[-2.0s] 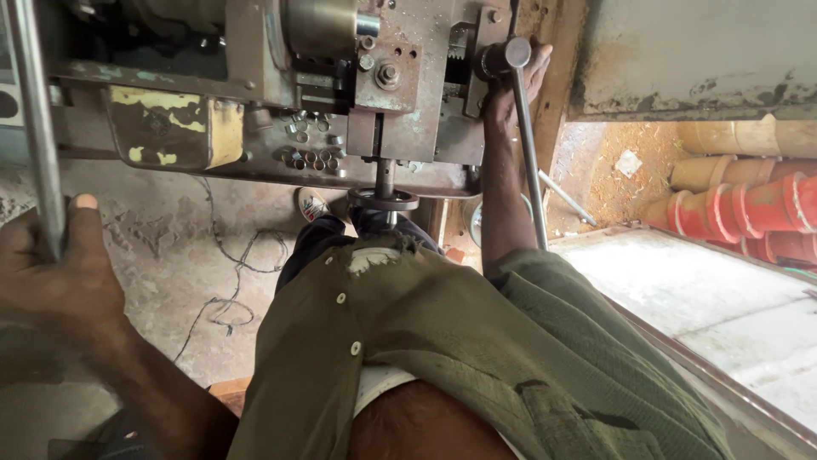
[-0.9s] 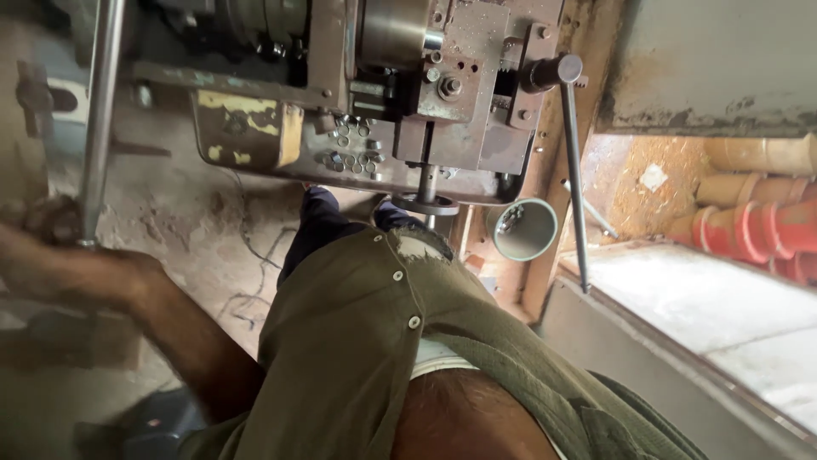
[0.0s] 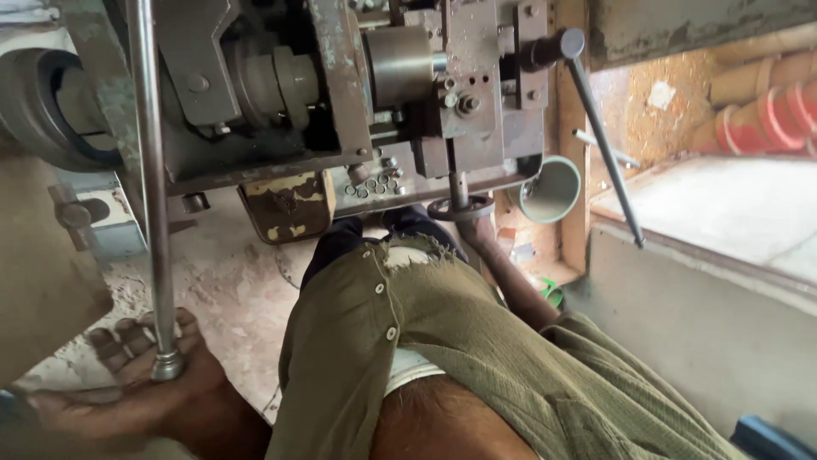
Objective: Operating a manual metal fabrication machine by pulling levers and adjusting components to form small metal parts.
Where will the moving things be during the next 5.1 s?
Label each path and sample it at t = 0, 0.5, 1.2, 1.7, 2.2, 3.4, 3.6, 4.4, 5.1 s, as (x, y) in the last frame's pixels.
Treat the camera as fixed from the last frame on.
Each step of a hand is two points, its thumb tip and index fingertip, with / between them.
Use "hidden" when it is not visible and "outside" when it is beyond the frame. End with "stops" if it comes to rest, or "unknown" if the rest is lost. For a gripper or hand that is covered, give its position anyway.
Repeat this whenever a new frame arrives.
long steel lever with knob end: (153, 179) (109, 194) (102, 167) (83, 166) (93, 166) stops
left hand: (180, 314)/(49, 388) (40, 431)/(46, 366) (14, 443)/(25, 373) (38, 397)/outside (28, 389)/outside outside/(25, 378) outside/(47, 381) (52, 358)/outside outside
right hand: (449, 208)/(452, 206) (445, 222)/(440, 214) (431, 223)/(434, 218) (459, 233)/(450, 232) (470, 235)/(464, 241) (515, 200)/(482, 229) (517, 197)/(482, 228) (515, 192)/(472, 211) (459, 233)/(443, 238)

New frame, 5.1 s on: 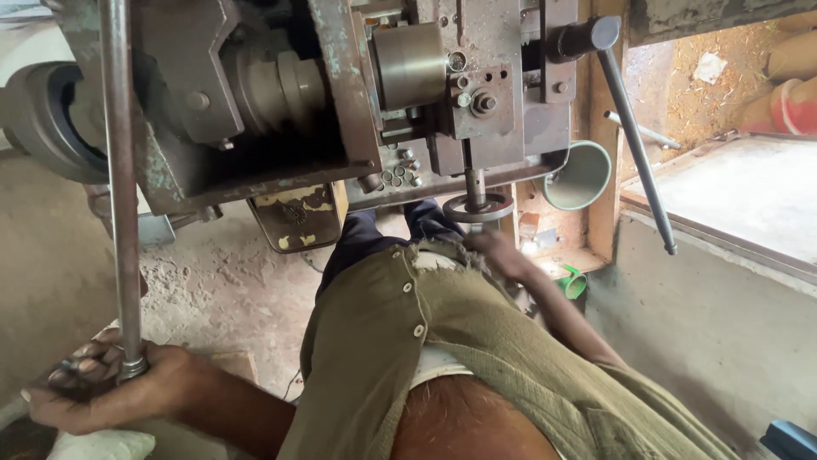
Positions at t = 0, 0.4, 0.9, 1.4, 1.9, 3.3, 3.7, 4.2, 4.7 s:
long steel lever with knob end: (121, 179) (142, 176) (124, 177) stops
left hand: (47, 404)/(53, 374) (105, 365)/(64, 374) (87, 350)/(19, 400) (89, 371)/(27, 395) (88, 367)/(29, 390) (86, 368)/(18, 408) (91, 374)/(30, 399) (81, 387)/(35, 388) (89, 353)/(35, 392)
right hand: (483, 233)/(466, 237) (459, 214)/(450, 212) (468, 221)/(467, 217) (536, 193)/(497, 205) (529, 194)/(493, 212) (464, 225)/(467, 213) (536, 194)/(498, 203) (536, 195)/(495, 211) (498, 225)/(487, 231)

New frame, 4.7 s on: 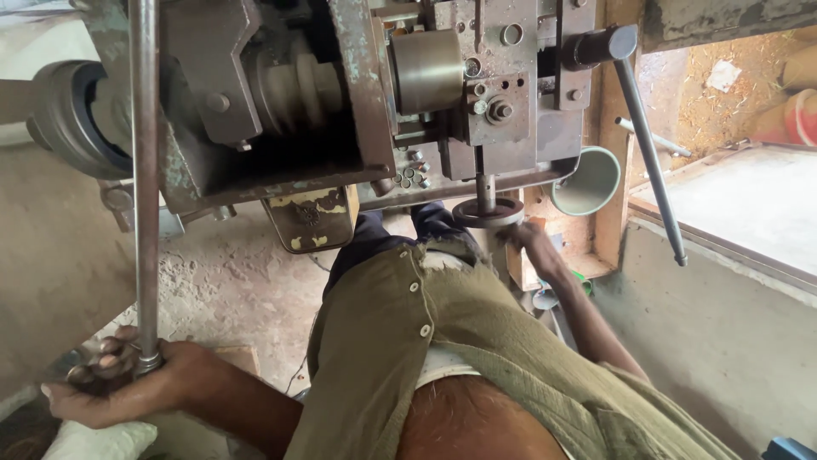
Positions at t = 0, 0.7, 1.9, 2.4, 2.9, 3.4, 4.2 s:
long steel lever with knob end: (146, 174) (168, 177) (144, 174) (149, 178) (150, 179) (146, 178) (141, 176)
left hand: (104, 345)/(53, 382) (127, 384)/(124, 372) (97, 374)/(45, 389) (102, 354)/(47, 385) (108, 345)/(55, 393) (111, 355)/(62, 390) (93, 395)/(38, 388)
right hand: (507, 227)/(495, 233) (461, 215)/(456, 214) (502, 235)/(494, 227) (540, 205)/(507, 209) (549, 197)/(506, 208) (455, 226)/(456, 217) (465, 231)/(464, 226)

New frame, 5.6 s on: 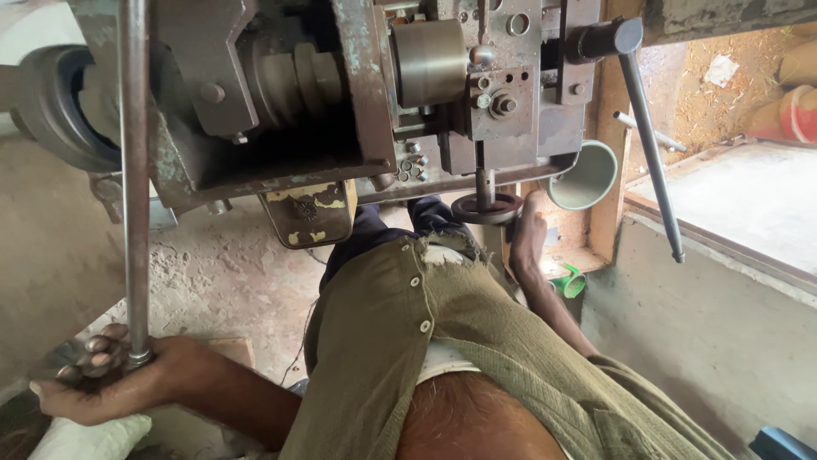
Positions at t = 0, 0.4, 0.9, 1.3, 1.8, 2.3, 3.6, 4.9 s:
left hand: (94, 335)/(42, 386) (97, 341)/(40, 379) (109, 335)/(51, 384) (88, 392)/(32, 374) (97, 353)/(35, 385) (87, 370)/(37, 379) (68, 398)/(52, 363) (102, 354)/(49, 388)
right hand: (533, 196)/(498, 209) (500, 211)/(487, 220) (482, 210)/(474, 201) (482, 217)/(478, 207) (545, 196)/(503, 202) (541, 194)/(500, 203) (507, 222)/(490, 219) (522, 206)/(496, 211)

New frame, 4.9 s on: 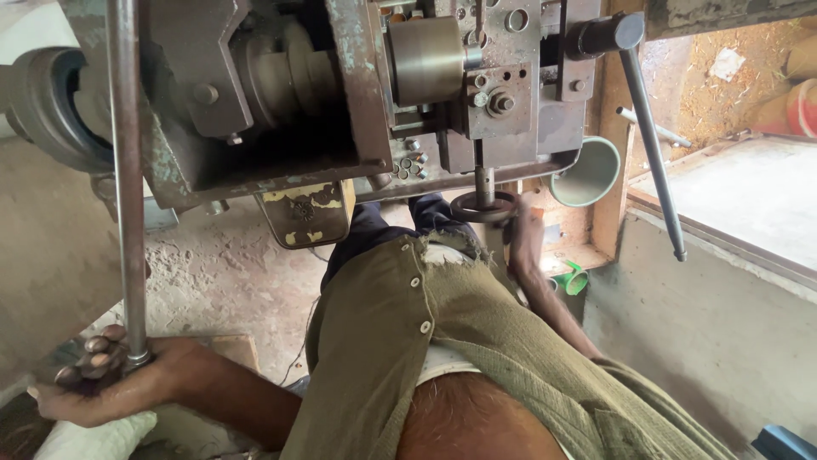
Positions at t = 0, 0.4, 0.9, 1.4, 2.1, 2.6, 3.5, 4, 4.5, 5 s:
left hand: (95, 351)/(42, 385) (99, 348)/(45, 380) (103, 345)/(43, 384) (93, 361)/(28, 383) (79, 377)/(52, 371) (79, 366)/(39, 379) (77, 390)/(27, 371) (90, 354)/(34, 382) (88, 350)/(33, 384) (96, 347)/(41, 389)
right hand: (523, 199)/(496, 204) (506, 209)/(497, 207) (465, 210)/(458, 206) (471, 219)/(472, 205) (547, 186)/(502, 196) (469, 204)/(464, 205) (499, 221)/(495, 210) (541, 191)/(505, 193) (545, 187)/(501, 196) (466, 209)/(465, 204)

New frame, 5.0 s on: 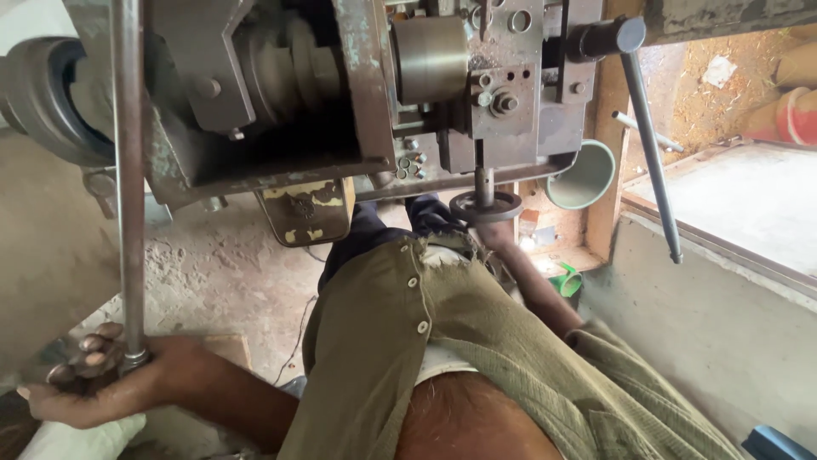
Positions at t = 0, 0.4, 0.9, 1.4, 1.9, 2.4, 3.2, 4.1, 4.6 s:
long steel lever with knob end: (129, 166) (148, 168) (160, 166) (133, 163) (134, 163) (134, 162) (134, 165) (155, 168) (126, 163)
left hand: (90, 347)/(34, 389) (106, 353)/(57, 383) (91, 392)/(117, 361) (52, 404)/(54, 362) (89, 352)/(31, 385) (87, 346)/(30, 386) (94, 349)/(39, 380) (133, 352)/(94, 377) (76, 374)/(30, 383)
right hand: (465, 211)/(464, 205) (481, 216)/(470, 207) (463, 212)/(460, 210) (501, 215)/(495, 208) (551, 191)/(508, 196) (547, 188)/(503, 197) (471, 222)/(461, 214) (458, 214)/(456, 212) (477, 217)/(475, 214)

